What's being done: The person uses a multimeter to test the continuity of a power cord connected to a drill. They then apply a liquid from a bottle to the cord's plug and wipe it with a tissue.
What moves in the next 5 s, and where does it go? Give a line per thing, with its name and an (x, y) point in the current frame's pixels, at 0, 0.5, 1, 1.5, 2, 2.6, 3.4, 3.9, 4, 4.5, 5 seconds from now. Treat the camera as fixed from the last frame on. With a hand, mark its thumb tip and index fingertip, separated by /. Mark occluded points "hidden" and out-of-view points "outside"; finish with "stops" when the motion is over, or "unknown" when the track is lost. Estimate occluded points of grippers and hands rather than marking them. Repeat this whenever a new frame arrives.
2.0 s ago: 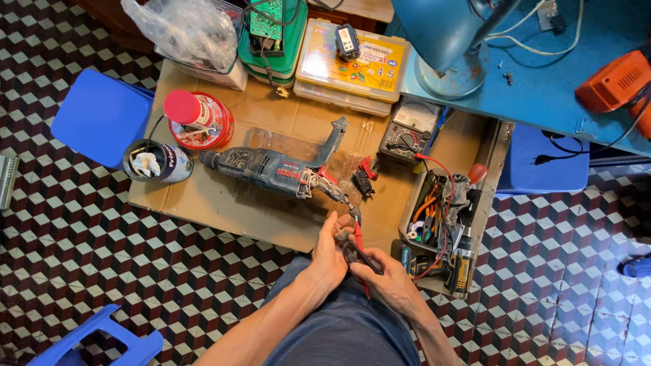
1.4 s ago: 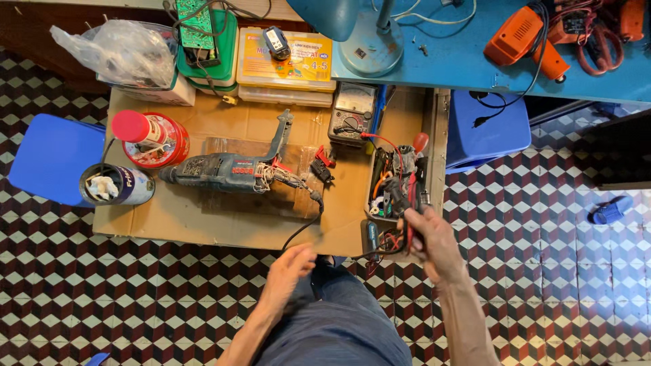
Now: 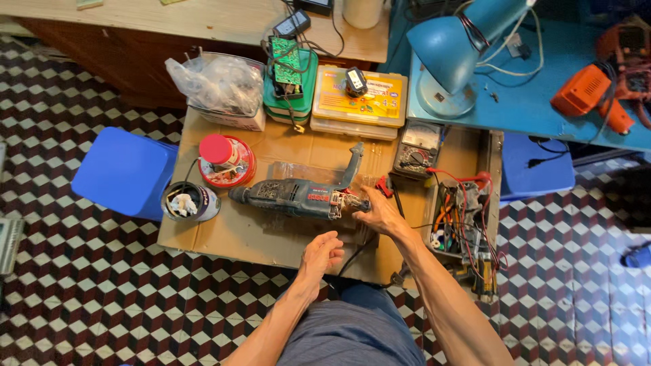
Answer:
loose red and black trigger switch: (384, 187) (384, 187) (384, 187) (384, 187) (384, 187) (384, 187) (384, 197) (397, 186) (396, 184) (387, 181) (388, 176)
wired grey and red drill switch: (354, 202) (351, 205) (352, 207) (359, 210) (355, 214) (352, 216) (360, 217) (361, 215) (361, 215) hidden hidden
left hand: (335, 242)/(336, 235) (353, 222)/(355, 216) (352, 214)/(359, 216) (354, 211)/(359, 213) (349, 212)/(362, 209) (348, 215)/(360, 210) (351, 211)/(361, 211) (352, 212)/(359, 215) (353, 212)/(360, 216) (378, 205)/(364, 191) (384, 185)/(375, 171)
right hand: (353, 215)/(362, 184) (349, 215)/(357, 203) (356, 216)/(361, 205) (367, 223)/(367, 214) (370, 231)/(370, 219) (369, 227)/(367, 217) (382, 208)/(386, 210) (402, 193)/(408, 189) (401, 192)/(407, 188) (399, 190)/(404, 176) (401, 194)/(415, 166)

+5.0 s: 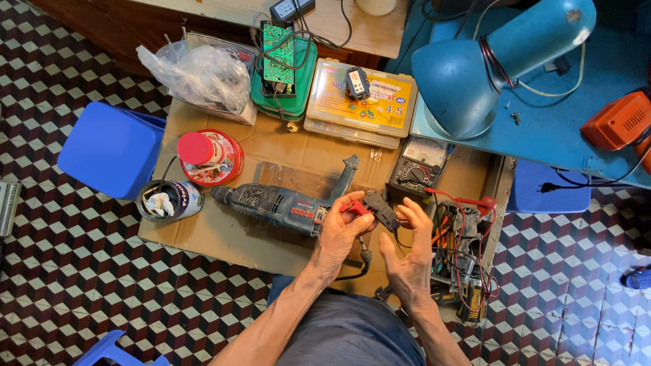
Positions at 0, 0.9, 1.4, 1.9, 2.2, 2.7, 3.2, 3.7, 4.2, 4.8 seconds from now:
loose red and black trigger switch: (373, 208) (376, 210) (379, 210) (336, 204) (345, 196) (364, 162) (354, 154) (353, 150) (342, 170) (292, 177)
clear plastic bottle: hidden hidden hidden hidden hidden hidden hidden hidden outside (444, 241)
left hand: (368, 218)/(362, 195) (372, 220)/(372, 200) (375, 225)/(376, 203) (330, 188)/(340, 194) (341, 183)/(352, 190) (365, 165)/(363, 157) (351, 133)/(354, 132) (341, 143)/(357, 139) (328, 166)/(348, 164) (303, 187)/(279, 154)
right hand: (384, 235)/(403, 206) (395, 222)/(391, 210) (394, 224)/(390, 211) (386, 218)/(391, 198) (483, 181)/(462, 173) outside outside (449, 11)/(450, 3) (566, 118)/(577, 117) (487, 255)/(492, 260)

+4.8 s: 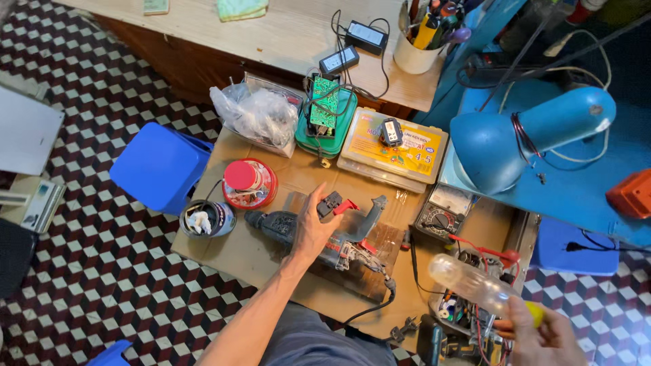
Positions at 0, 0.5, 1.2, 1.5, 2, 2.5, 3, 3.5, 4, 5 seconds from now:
clear plastic bottle: (473, 285) (387, 310) (330, 298) (328, 301) (299, 263) (315, 238) (338, 191) (341, 187) (348, 189) (348, 189)
yellow bottle cap: (532, 314) (417, 349) (350, 299) (332, 287) (297, 264) (333, 241) (401, 191) (415, 160) stops
white tissue: (198, 221) (198, 221) (198, 221) (198, 221) (198, 221) (198, 221) (198, 221) (198, 221) (198, 221) (236, 232)
left hand: (340, 216)/(322, 183) (322, 212)/(322, 185) (329, 308)/(323, 278) (327, 307)/(326, 282) (303, 287)/(310, 249) (317, 257)/(322, 226) (344, 205)/(342, 178) (344, 197)/(344, 176) (332, 209)/(323, 183) (211, 232)/(216, 231)
right hand: (517, 304)/(521, 310) (409, 339)/(428, 338) (345, 285)/(362, 289) (355, 280)/(360, 297) (306, 273)/(326, 237) (336, 246)/(346, 236) (397, 195)/(406, 188) (402, 182)/(415, 176) (402, 216)/(423, 202) (233, 227)/(237, 226)

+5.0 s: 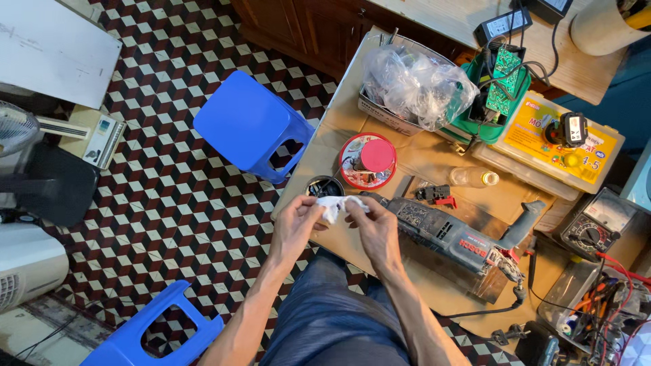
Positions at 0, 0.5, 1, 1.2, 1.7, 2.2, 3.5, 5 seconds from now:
clear plastic bottle: (473, 178) (473, 178) (473, 178) (473, 178) (473, 178) (473, 178) (473, 178) (500, 181)
white tissue: (336, 205) (349, 206) (350, 206) (358, 203) (390, 213) (491, 221) (470, 264) (511, 178)
small white tissue scrap: hidden hidden hidden hidden hidden (353, 249) (324, 183) (324, 183)
left hand: (322, 207)/(322, 204) (319, 209)/(326, 205) (310, 201)/(329, 197) (339, 206)/(342, 201) (352, 219)/(353, 222) (356, 247)/(350, 246) (454, 244)/(454, 243) (500, 196)/(512, 164)
right hand: (349, 205)/(346, 202) (386, 196)/(376, 193) (400, 195)/(385, 193) (402, 192)/(384, 189) (364, 215)/(359, 221) (468, 208)/(463, 219) (479, 254)/(483, 236) (527, 186)/(541, 171)

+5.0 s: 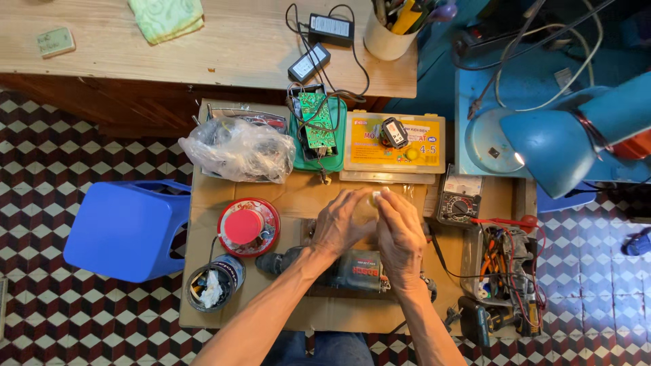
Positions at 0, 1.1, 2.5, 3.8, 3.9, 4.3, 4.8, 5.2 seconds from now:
loose red and black trigger switch: (323, 238) (323, 238) (324, 226) (441, 232) (445, 223) (445, 223) (439, 219) (440, 218)
clear plastic bottle: (364, 209) (371, 224) (296, 181) stops
white tissue: (377, 195) hidden (392, 253) (467, 231) (464, 231) (475, 223) (476, 238) (466, 228)
left hand: (374, 219)/(368, 188) (388, 232)/(381, 202) (323, 238)/(313, 220) (454, 241)/(455, 225) (457, 229)/(458, 222) (457, 230)/(454, 219) (451, 226)/(450, 218) (450, 225)/(445, 207)
right hand: (383, 208)/(384, 194) (387, 242)/(382, 211) (403, 261)/(396, 242) (472, 242)/(474, 226) (468, 245)/(467, 231) (477, 231)/(482, 220) (473, 233)/(477, 226) (464, 236)/(468, 230)

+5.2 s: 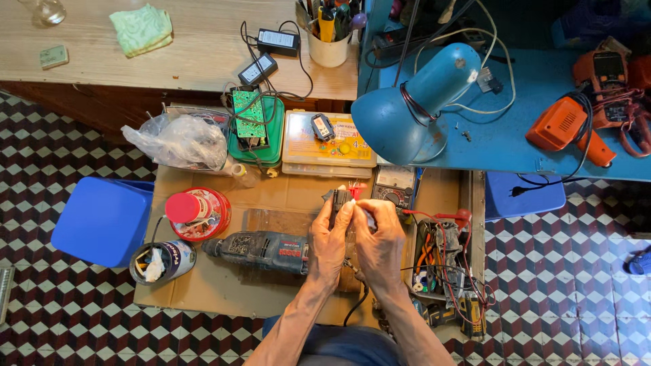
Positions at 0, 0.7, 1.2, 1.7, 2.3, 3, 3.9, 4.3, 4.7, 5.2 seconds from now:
loose red and black trigger switch: (344, 201) (336, 201) (333, 201) (332, 206) (334, 210) (329, 208) (320, 208) (318, 210) (325, 217) (324, 217)
white tissue: (358, 207) (347, 206) (351, 199) (357, 202) (355, 208) (365, 206) (318, 227) (352, 207) (331, 197) (339, 199)
left hand: (347, 206)/(350, 193) (331, 201)/(338, 203) (339, 205)/(342, 199) (343, 210)/(330, 203) (344, 213)/(332, 202) (315, 195)/(330, 201) (304, 198)/(316, 200) (305, 196)/(326, 201) (314, 202)/(326, 212) (310, 197)/(339, 213)
right hand: (356, 214)/(361, 209) (351, 215)/(353, 207) (350, 203)/(356, 199) (350, 195)/(356, 198) (350, 204)/(354, 207) (368, 209)/(368, 207) (320, 236)/(322, 229) (351, 214)/(353, 207) (329, 202)/(333, 193) (331, 199)/(333, 198)

